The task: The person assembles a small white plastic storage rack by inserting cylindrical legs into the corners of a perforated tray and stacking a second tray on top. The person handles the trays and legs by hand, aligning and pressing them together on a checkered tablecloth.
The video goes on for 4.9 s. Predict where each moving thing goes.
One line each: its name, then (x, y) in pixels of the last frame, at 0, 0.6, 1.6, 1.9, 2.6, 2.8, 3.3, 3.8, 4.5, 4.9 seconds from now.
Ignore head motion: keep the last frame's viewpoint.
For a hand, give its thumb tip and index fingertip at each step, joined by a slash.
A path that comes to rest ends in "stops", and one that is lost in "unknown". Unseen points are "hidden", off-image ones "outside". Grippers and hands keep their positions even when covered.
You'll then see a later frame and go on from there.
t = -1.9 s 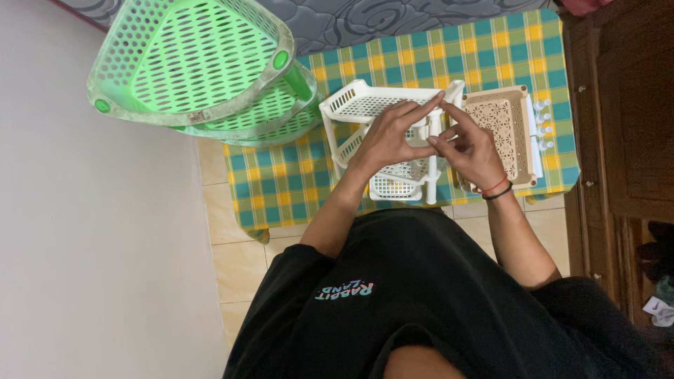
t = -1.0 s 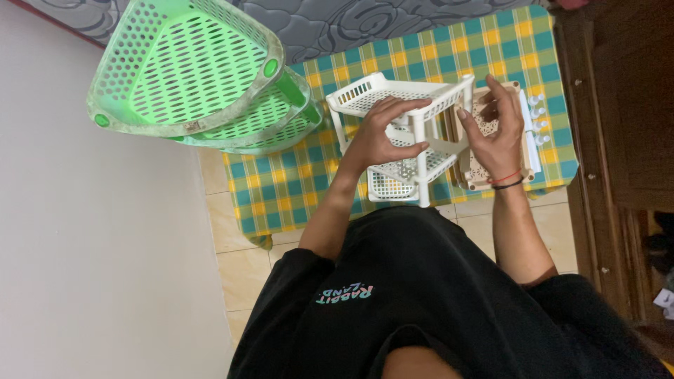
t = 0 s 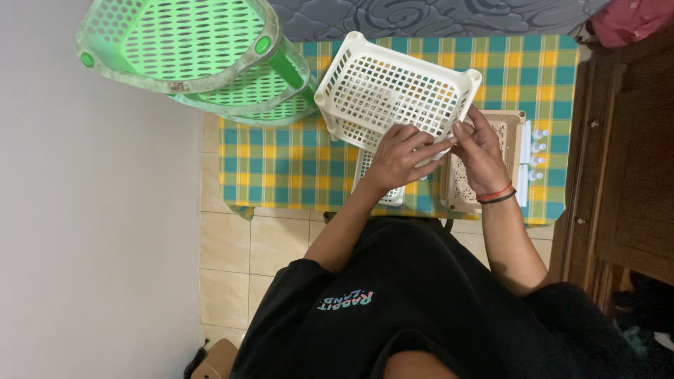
white two-tier plastic rack: (395, 100) (414, 129) (413, 124) (422, 124) (411, 121) (409, 114) (427, 123) (441, 117) (413, 118) (415, 126)
left hand: (439, 161)/(450, 140) (380, 127)/(376, 85) (356, 68)/(364, 55) (362, 88)/(377, 75) (375, 129)/(351, 89) (371, 116)/(359, 87) (360, 123)/(389, 114) (397, 176)/(406, 150) (370, 131)/(374, 114) (376, 129)/(369, 101)
right hand: (461, 126)/(457, 105) (460, 130)/(457, 111) (449, 132)/(474, 78) (459, 103)/(478, 58) (455, 112)/(465, 76) (457, 137)/(456, 108) (469, 102)/(473, 84) (479, 81)/(483, 94) (456, 138)/(474, 101) (453, 132)/(469, 97)

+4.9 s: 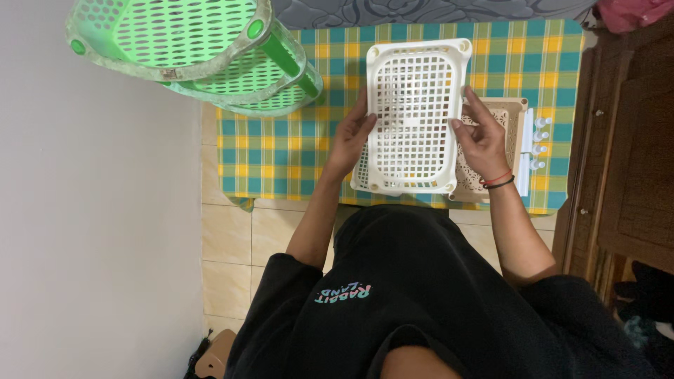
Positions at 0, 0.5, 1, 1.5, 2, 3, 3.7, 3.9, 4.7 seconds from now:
white two-tier plastic rack: (414, 116) (430, 92) (425, 81) (411, 96) (406, 91) (395, 38) (380, 46) stops
left hand: (374, 118)/(367, 90) (380, 159)/(370, 123) (382, 136)/(349, 106) (356, 126)/(332, 90) (344, 108)/(329, 81) (336, 46)/(334, 31) (351, 76)/(331, 54) (382, 111)/(379, 92) (417, 110)/(431, 84)
right hand: (452, 122)/(469, 86) (467, 106)/(506, 68) (440, 121)/(511, 93) (478, 102)/(537, 58) (464, 87)/(491, 49) (442, 46)/(451, 9) (436, 59)/(456, 41) (431, 113)/(442, 101) (416, 138)/(422, 136)

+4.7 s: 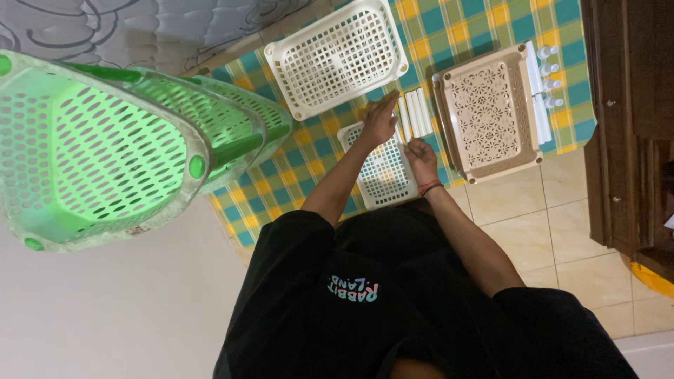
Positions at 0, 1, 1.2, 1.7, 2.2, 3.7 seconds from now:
white cylindrical plastic leg: (404, 119) (394, 138) (378, 142) (351, 166) (361, 187) (386, 217)
left hand: (396, 116)/(400, 87) (376, 143)/(368, 123) (354, 157)/(335, 137) (327, 188)/(309, 173) (348, 215)/(330, 198) (376, 242)/(363, 232)
right hand: (406, 147)/(411, 140) (408, 168)/(423, 144) (399, 173)/(418, 141) (380, 199)/(393, 161) (388, 211)/(393, 173) (418, 214)/(412, 203)

